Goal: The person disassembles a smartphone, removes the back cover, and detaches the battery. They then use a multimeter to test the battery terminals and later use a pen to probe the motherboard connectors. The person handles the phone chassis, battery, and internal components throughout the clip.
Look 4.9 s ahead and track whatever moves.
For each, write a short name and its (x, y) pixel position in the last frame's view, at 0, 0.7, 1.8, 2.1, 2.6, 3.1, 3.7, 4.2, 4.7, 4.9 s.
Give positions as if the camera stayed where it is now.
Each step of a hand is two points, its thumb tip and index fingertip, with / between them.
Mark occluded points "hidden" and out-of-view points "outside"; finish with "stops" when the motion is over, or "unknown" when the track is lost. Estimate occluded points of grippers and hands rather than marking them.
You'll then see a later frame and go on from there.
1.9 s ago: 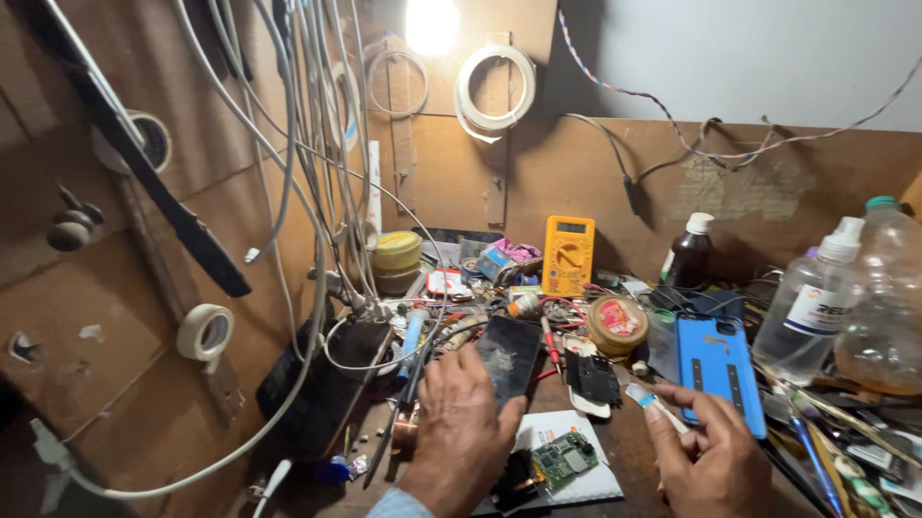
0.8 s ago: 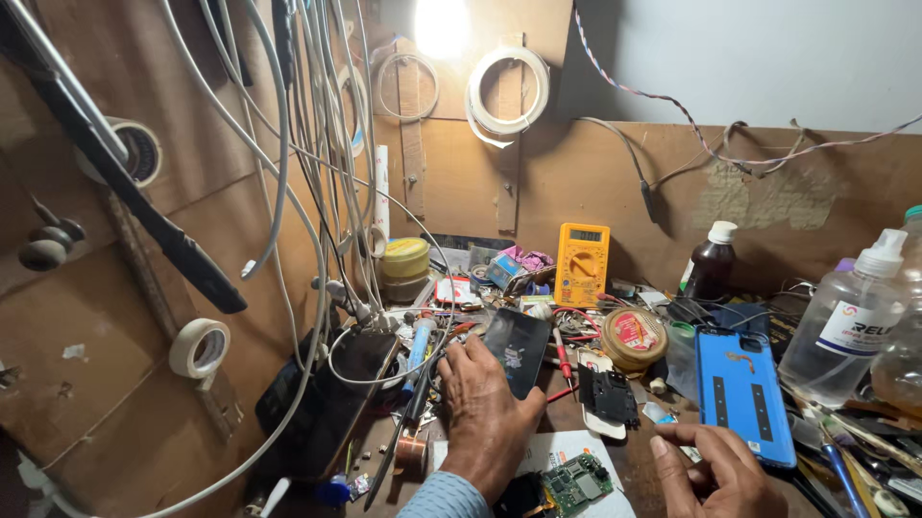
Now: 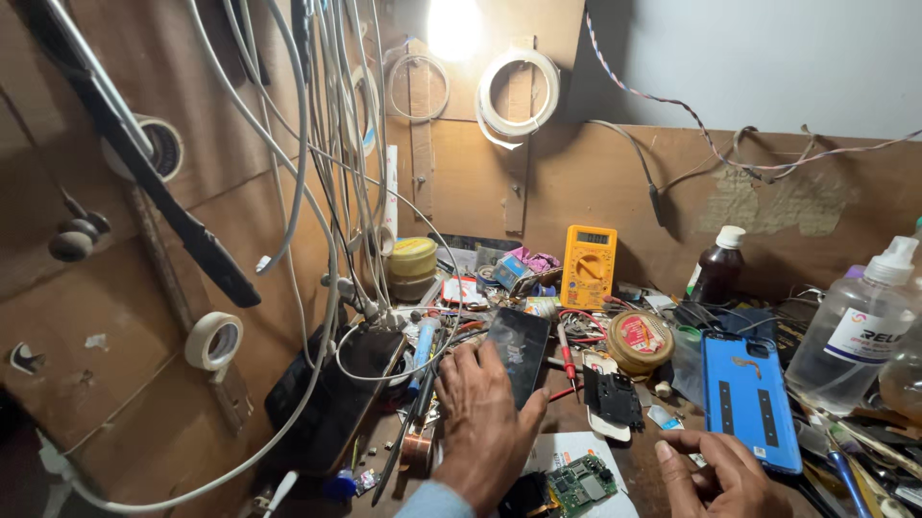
black smartphone with open back and exposed battery: (510, 357) (510, 357) (510, 357) (506, 326) (510, 281) (506, 278) (518, 279) (504, 303) (529, 339) (533, 345)
left hand: (541, 393)/(490, 343) (579, 507)/(539, 381) (547, 357)/(502, 303) (535, 360)/(476, 312) (535, 325)/(479, 275) (537, 312)/(490, 276) (534, 292)/(536, 275) (467, 280)/(531, 280) (488, 307)/(565, 313) (491, 313)/(555, 309)
right hand: (664, 442)/(672, 440) (651, 423)/(660, 411) (635, 387)/(640, 370) (625, 385)/(630, 369) (614, 377)/(624, 366) (619, 383)/(625, 368) (625, 385)/(631, 376) (632, 388)/(638, 380) (615, 338)/(610, 329) (582, 326)/(565, 309)

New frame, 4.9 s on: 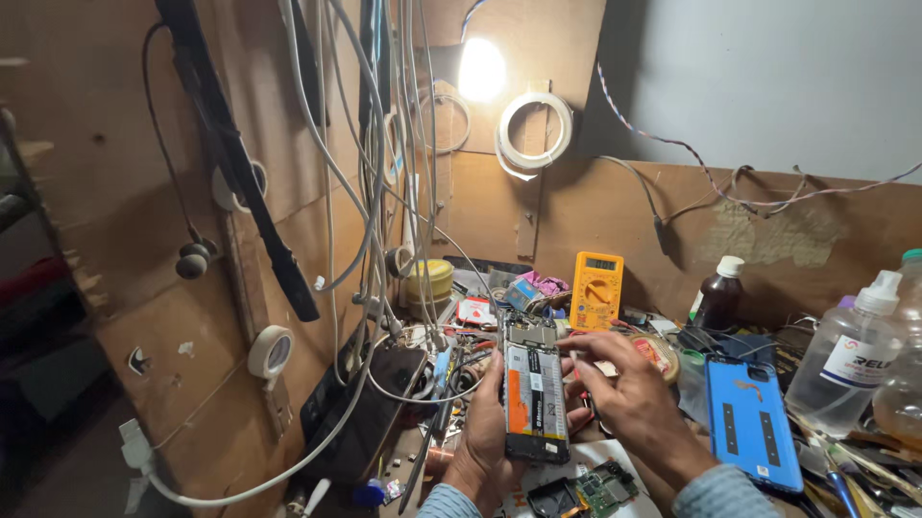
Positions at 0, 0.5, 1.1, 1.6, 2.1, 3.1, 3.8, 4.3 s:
left hand: (491, 350)/(555, 347) (500, 351)/(562, 358) (507, 351)/(575, 368) (506, 352)/(570, 354) (516, 336)/(545, 338) (503, 351)/(537, 342) stops
right hand: (582, 367)/(564, 349) (575, 367)/(559, 354) (576, 351)/(563, 353) (591, 341)/(581, 337) (564, 393)/(571, 376) (553, 387)/(562, 339) (548, 388)/(551, 346) (571, 380)/(567, 339)

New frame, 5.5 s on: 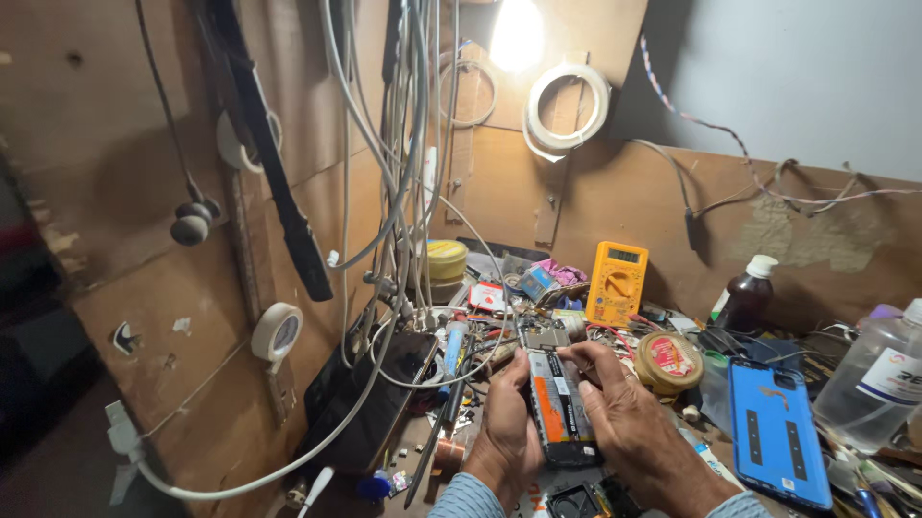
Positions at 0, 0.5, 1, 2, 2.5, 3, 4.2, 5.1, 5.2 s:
black smartphone with open back and exposed battery: (558, 394) (570, 394) (572, 396) (574, 403) (574, 404) (575, 403) (575, 408) stops
left hand: (518, 347)/(555, 349) (529, 351)/(559, 347) (536, 351)/(566, 348) (534, 350)/(569, 353) (534, 352)/(565, 355) (538, 353)/(566, 353) (550, 360)/(567, 352) (560, 362)/(561, 348) (562, 364)/(560, 349)
right hand: (588, 387)/(573, 350) (585, 343)/(584, 340) (586, 347)/(587, 347) (588, 352)/(587, 349) (589, 355)/(587, 351) (588, 359)/(589, 350) stops

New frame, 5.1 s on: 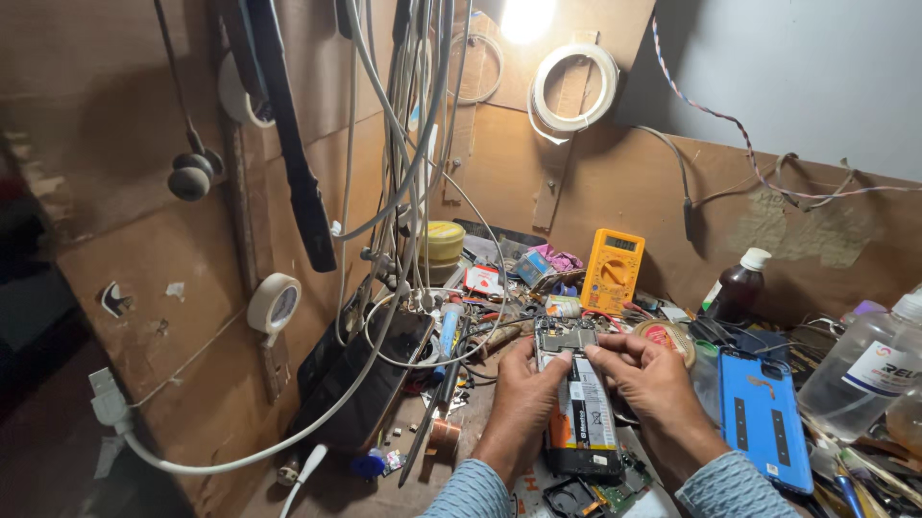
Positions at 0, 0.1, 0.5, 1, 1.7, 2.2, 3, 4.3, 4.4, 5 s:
black smartphone with open back and exposed battery: (576, 397) (577, 399) (577, 398) (574, 401) (573, 400) (568, 397) (565, 397) (570, 372) (578, 374) (588, 381)
left hand: (568, 352)/(567, 338) (569, 354)/(566, 339) (573, 359)/(569, 345) (573, 357)/(569, 348) (572, 356)/(569, 346) (554, 350)/(559, 341) (553, 352)/(553, 338) (543, 334)/(531, 312) (544, 331)/(529, 311) (549, 344)/(540, 316)
right hand: (594, 352)/(592, 342) (595, 354)/(590, 344) (593, 354)/(590, 345) (590, 352)/(588, 346) (587, 353)/(587, 345) (600, 385)/(604, 344) (586, 397)/(576, 354) (574, 440)/(599, 336) (590, 439)/(608, 335) (596, 335)/(591, 333)

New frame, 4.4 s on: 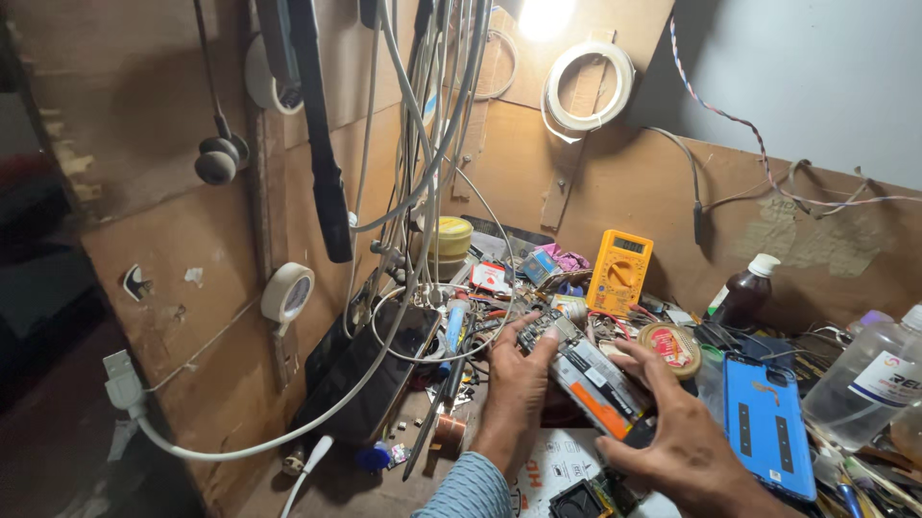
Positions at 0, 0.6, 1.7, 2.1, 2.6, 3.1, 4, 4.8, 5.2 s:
black smartphone with open back and exposed battery: (588, 378) (597, 385) (596, 391) stops
left hand: (555, 335)/(539, 314) (560, 348)/(550, 319) (567, 352)/(562, 318) (564, 352)/(560, 318) (559, 345)/(560, 322) (559, 347)/(560, 322) (562, 347)/(561, 321) (560, 348)/(559, 323) (566, 359)/(561, 322)
right hand: (599, 443)/(618, 341) (606, 340)/(601, 338) (587, 352)/(588, 355) (585, 352)/(586, 353) (581, 354)/(584, 355) (588, 355)/(587, 356) (585, 355)/(588, 357) (585, 355)/(587, 356) (584, 352)/(588, 348)

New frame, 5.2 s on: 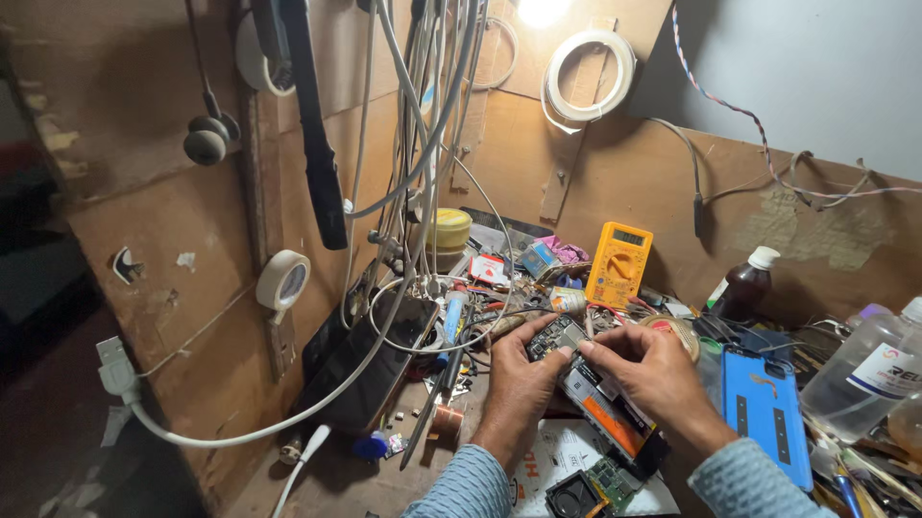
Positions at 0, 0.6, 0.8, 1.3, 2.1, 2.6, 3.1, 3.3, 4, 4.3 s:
right hand: (587, 347)/(590, 344) (606, 384)/(606, 339) (604, 387)/(601, 344) (599, 395)/(589, 351) (615, 374)/(611, 330) (594, 344)/(588, 348) (585, 349)/(583, 349) stops

